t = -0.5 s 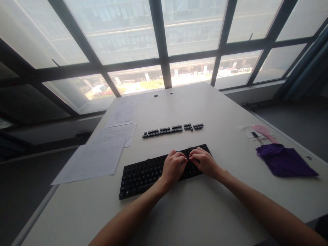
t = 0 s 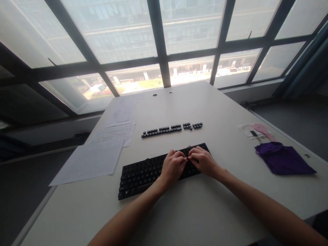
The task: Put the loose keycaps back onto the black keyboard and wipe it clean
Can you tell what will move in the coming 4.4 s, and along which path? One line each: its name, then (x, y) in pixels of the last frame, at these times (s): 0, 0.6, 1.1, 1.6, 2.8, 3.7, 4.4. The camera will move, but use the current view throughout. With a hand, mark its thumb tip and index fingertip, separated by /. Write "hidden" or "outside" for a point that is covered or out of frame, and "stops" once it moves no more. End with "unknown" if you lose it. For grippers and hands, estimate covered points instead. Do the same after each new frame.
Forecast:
black keycap: hidden hidden hidden (195, 128) (198, 153) hidden hidden
left hand: (187, 160)/(188, 162) (186, 161)/(187, 163) (185, 155)/(187, 157) (191, 130)/(193, 129) (192, 158)/(194, 158) (192, 158)/(195, 159) (194, 158)/(195, 162)
right hand: (190, 158)/(191, 162) (190, 159)/(190, 162) (191, 156)/(190, 158) (196, 128)/(194, 129) (198, 154)/(197, 157) (198, 154)/(197, 157) (198, 156)/(199, 159)

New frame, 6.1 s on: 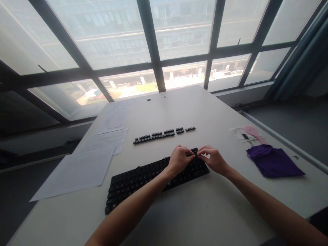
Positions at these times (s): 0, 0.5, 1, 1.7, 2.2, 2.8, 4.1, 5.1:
black keyboard: (158, 178) (158, 178) (158, 178) (158, 178) (159, 179) (171, 174) stops
black keycap: hidden hidden hidden hidden hidden (131, 147) (116, 180) (119, 184)
black keycap: hidden hidden hidden hidden hidden (135, 146) (124, 177) (126, 181)
left hand: (195, 156)/(195, 156) (194, 160)/(196, 161) (196, 161)/(196, 165) (191, 157)/(193, 158) (107, 189)/(113, 183) (124, 164)/(127, 161) (122, 178)/(123, 177) (124, 182)/(126, 184)
right hand: (199, 155)/(198, 156) (198, 157)/(196, 162) (198, 160)/(198, 163) (200, 156)/(197, 158) (186, 171)/(180, 170) (177, 155)/(175, 156) (129, 176)/(127, 179) (130, 181)/(127, 184)

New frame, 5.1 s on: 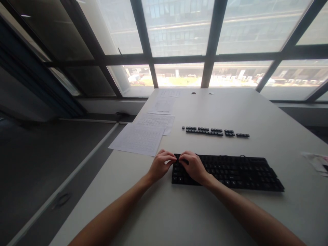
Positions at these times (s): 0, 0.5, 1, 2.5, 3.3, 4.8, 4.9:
black keycap: hidden hidden (188, 131) (185, 138) (185, 160) hidden hidden
black keycap: hidden hidden (191, 131) (189, 136) (188, 159) hidden hidden
left hand: (176, 160)/(177, 162) (175, 162)/(179, 163) (175, 162)/(178, 163) (184, 138)/(184, 138) (184, 160)/(185, 161) (186, 137)/(188, 136) (189, 133)/(191, 131)
right hand: (180, 161)/(178, 162) (179, 162)/(179, 166) (179, 162)/(180, 166) (189, 136)/(188, 138) (188, 160)/(187, 162) (199, 137)/(196, 136) (198, 132)/(196, 132)

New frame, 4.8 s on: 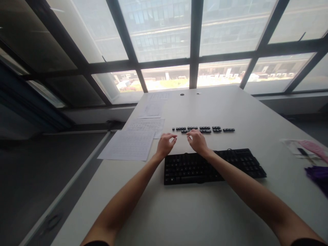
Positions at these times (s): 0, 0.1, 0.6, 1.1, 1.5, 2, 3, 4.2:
black keycap: (182, 132) (182, 132) (181, 132) (182, 152) (183, 159) hidden hidden hidden
black keycap: (185, 132) (185, 132) (184, 132) (186, 152) (186, 159) hidden hidden hidden
black keycap: hidden hidden hidden hidden hidden (188, 131) (188, 131) (188, 141)
black keycap: hidden hidden hidden hidden hidden (191, 132) (191, 132) (191, 140)
left hand: (176, 139)/(177, 137) (179, 134)/(180, 132) (182, 132)/(185, 134) (181, 152)/(182, 152) (182, 160)/(184, 160) (182, 161)/(185, 162) (181, 162)/(185, 161) (186, 141)/(187, 141)
right hand: (188, 137)/(185, 137) (187, 132)/(185, 133) (185, 132)/(183, 135) (187, 152)/(186, 154) (186, 160)/(184, 162) (186, 161)/(184, 164) (187, 161)/(184, 164) (192, 139)/(191, 141)

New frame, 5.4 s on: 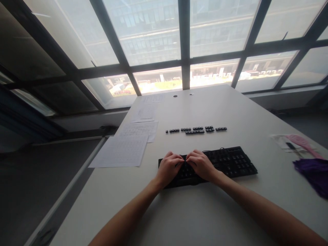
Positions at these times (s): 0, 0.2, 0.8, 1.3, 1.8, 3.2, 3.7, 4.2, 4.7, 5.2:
black keycap: hidden hidden hidden (187, 133) (186, 132) (192, 159) hidden hidden hidden hidden
black keycap: hidden hidden hidden (190, 133) (189, 132) (195, 159) hidden hidden hidden hidden
left hand: (184, 162)/(186, 163) (184, 162)/(187, 164) (184, 163)/(187, 164) (181, 159)/(184, 158) (186, 132)/(189, 132) (191, 161)/(193, 161) (191, 162)/(193, 164) (191, 162)/(193, 163) (189, 143)/(190, 140) (192, 132)/(193, 133)
right hand: (188, 160)/(186, 165) (188, 161)/(186, 165) (193, 161)/(187, 166) (195, 156)/(189, 159) (190, 131)/(189, 133) (195, 160)/(194, 163) (195, 162)/(196, 165) (195, 162)/(195, 164) (201, 139)/(198, 139) (194, 131)/(194, 134)

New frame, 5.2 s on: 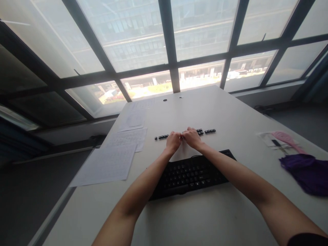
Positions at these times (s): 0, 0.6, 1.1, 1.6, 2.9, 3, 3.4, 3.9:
black keycap: (181, 137) (186, 163) (188, 165) hidden hidden hidden hidden hidden
black keycap: (183, 137) (190, 162) (190, 164) hidden hidden hidden hidden hidden
black keycap: hidden hidden hidden (187, 137) (187, 136) (187, 137) (194, 162) hidden
wide black keycap: hidden hidden hidden (191, 137) (190, 136) (191, 137) (202, 158) (202, 162)
left hand: (181, 137)/(183, 137) (185, 165)/(186, 164) (188, 166)/(190, 166) (188, 168)/(191, 168) (187, 136)/(189, 137) (186, 137)/(188, 137) (193, 163)/(195, 162) (195, 164)/(198, 165)
right hand: (184, 136)/(184, 139) (192, 162)/(190, 164) (191, 164)/(190, 168) (192, 166)/(191, 170) (192, 135)/(190, 138) (192, 137)/(191, 139) (201, 158)/(200, 159) (201, 162)/(199, 164)

